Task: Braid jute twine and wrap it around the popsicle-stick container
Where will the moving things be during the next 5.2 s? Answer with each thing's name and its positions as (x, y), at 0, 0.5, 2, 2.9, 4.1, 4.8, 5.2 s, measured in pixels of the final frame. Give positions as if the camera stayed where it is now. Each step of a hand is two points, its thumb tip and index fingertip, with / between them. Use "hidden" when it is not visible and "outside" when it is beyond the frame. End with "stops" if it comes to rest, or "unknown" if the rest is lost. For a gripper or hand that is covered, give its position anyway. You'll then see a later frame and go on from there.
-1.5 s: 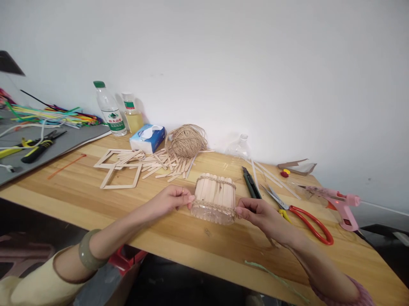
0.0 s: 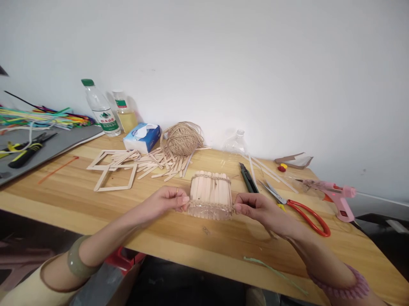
popsicle-stick container: (211, 196) (211, 195) (228, 172) (206, 169) (213, 175) (214, 175) (216, 173)
braided jute twine: (232, 209) (231, 210) (246, 200) (225, 181) (242, 201) stops
left hand: (191, 199)/(183, 210) (192, 201)/(184, 211) (196, 191)/(199, 158) (201, 185)/(188, 149) (188, 176)/(198, 173) (201, 179)/(210, 177) (212, 184)/(219, 173)
right hand: (233, 205)/(245, 215) (231, 207)/(243, 217) (250, 199)/(244, 159) (227, 181)/(222, 170) unknown

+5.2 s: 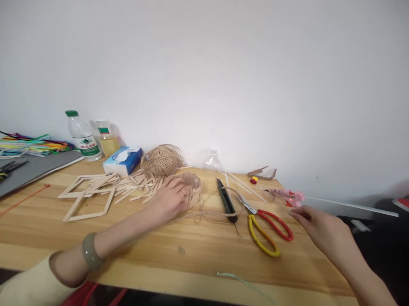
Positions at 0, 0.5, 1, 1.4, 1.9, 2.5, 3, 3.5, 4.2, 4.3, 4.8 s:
popsicle-stick container: (190, 190) (187, 184) (192, 172) (201, 160) (197, 167) (197, 167) (196, 168) (201, 168) (204, 168) (200, 168) (201, 172)
left hand: (185, 200)/(193, 189) (184, 181)/(189, 174) (186, 167)/(189, 164) (188, 162)/(188, 159) (197, 176)/(200, 167) stops
right hand: (293, 214)/(293, 218) (228, 181)/(233, 192) (219, 167)/(217, 165) (214, 167)/(220, 163) (206, 175)/(207, 174) (204, 175)/(205, 171) (203, 178)/(206, 172) (208, 177)/(220, 155) (202, 177)/(220, 161) (202, 177)/(217, 162) (202, 175)/(210, 163)

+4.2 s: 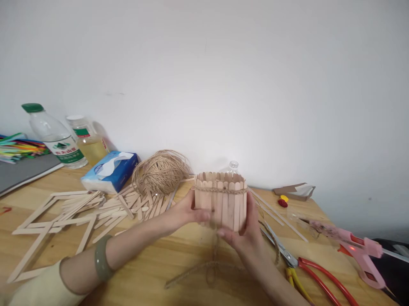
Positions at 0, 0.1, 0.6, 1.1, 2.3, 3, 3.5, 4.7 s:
popsicle-stick container: (220, 202) (214, 201) (217, 208) (220, 206) (211, 205) (209, 209) (209, 221) (189, 253)
braided jute twine: (230, 266) (230, 266) (230, 266) (230, 266) (230, 266) (220, 263) (250, 269) (261, 242)
left hand: (210, 210)/(214, 186) (213, 214)/(212, 187) (216, 224)/(212, 186) (214, 230)/(209, 182) (186, 203)/(192, 170) (190, 213)/(203, 209) (193, 233)/(195, 221) (184, 257)/(195, 238)
right hand: (219, 222)/(244, 187) (219, 224)/(239, 187) (219, 224)/(228, 187) (230, 220)/(232, 183) (251, 201)/(250, 201) (220, 284)/outside outside/(179, 287) (203, 293)/(203, 296)

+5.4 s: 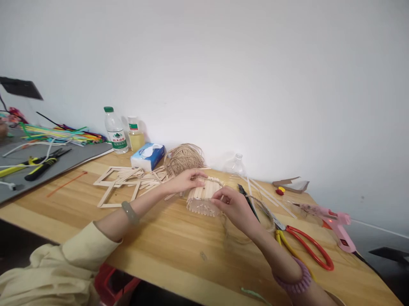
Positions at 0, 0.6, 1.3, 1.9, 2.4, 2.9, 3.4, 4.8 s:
braided jute twine: (252, 201) (250, 200) (220, 198) (222, 203) stops
left hand: (204, 185)/(208, 177) (202, 197)/(206, 195) (190, 192)/(192, 190) (187, 196)/(188, 196) (186, 197)/(187, 199) (185, 197)/(189, 198) (188, 195)/(186, 202) (197, 206)/(203, 201)
right hand: (213, 200)/(214, 203) (207, 194)/(209, 199) (223, 200)/(221, 199) (225, 203)/(225, 205) (222, 206)/(224, 207) (221, 208)/(225, 210) (220, 208)/(223, 206) (224, 208)/(225, 211)

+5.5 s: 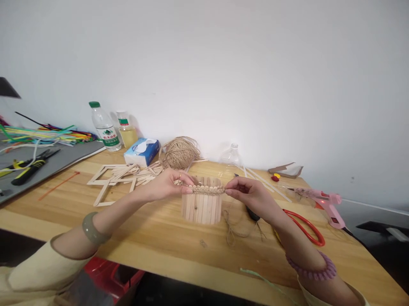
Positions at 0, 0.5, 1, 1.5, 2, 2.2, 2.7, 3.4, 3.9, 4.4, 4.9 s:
popsicle-stick container: (203, 201) (203, 206) (206, 211) (202, 209) (200, 227) (198, 237) (202, 204) (204, 207) (211, 209) (210, 215) (203, 219)
braided jute twine: (222, 191) (225, 195) (229, 195) (232, 187) (225, 201) (228, 212) (224, 196) (224, 197) (236, 200) (234, 192) (211, 196)
left hand: (193, 191)/(194, 191) (190, 194)/(191, 193) (187, 195)/(188, 191) (175, 190)/(177, 188) (166, 197)/(171, 195) (166, 198)/(169, 196) (190, 171)/(191, 157) (187, 174)/(196, 168) (191, 183)/(199, 169) (186, 185)/(196, 189) (197, 193)/(206, 189)
right hand: (225, 190)/(225, 192) (228, 195)/(230, 198) (231, 193)/(226, 185) (238, 184)/(239, 187) (230, 198)/(227, 188) (232, 211)/(213, 198) (228, 195)/(226, 191) (226, 197)/(227, 196) (242, 199)/(238, 199) unknown

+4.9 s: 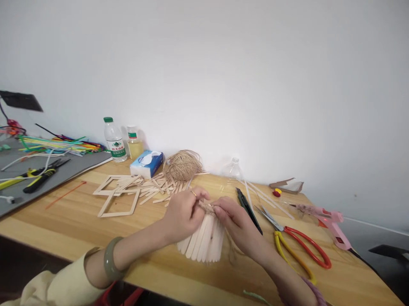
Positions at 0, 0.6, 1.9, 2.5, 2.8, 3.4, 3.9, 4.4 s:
popsicle-stick container: (204, 232) (213, 232) (215, 250) (208, 241) (212, 229) (207, 224) (211, 222) (211, 218)
braided jute twine: (212, 209) (216, 211) (230, 225) (226, 228) (220, 216) (218, 211) (216, 208) (219, 219)
left hand: (199, 206)/(207, 203) (213, 207)/(210, 212) (192, 208)/(197, 214) (191, 211)/(193, 216) (199, 201)/(201, 201) (197, 205)/(208, 201) (215, 231)/(209, 201) (212, 239)/(204, 195)
right hand: (214, 207)/(208, 216) (222, 208)/(220, 220) (238, 228)/(235, 230) (228, 228)/(221, 226) (223, 216)/(219, 218) (218, 211)/(215, 211) (216, 207)/(211, 206) (214, 206)/(210, 207)

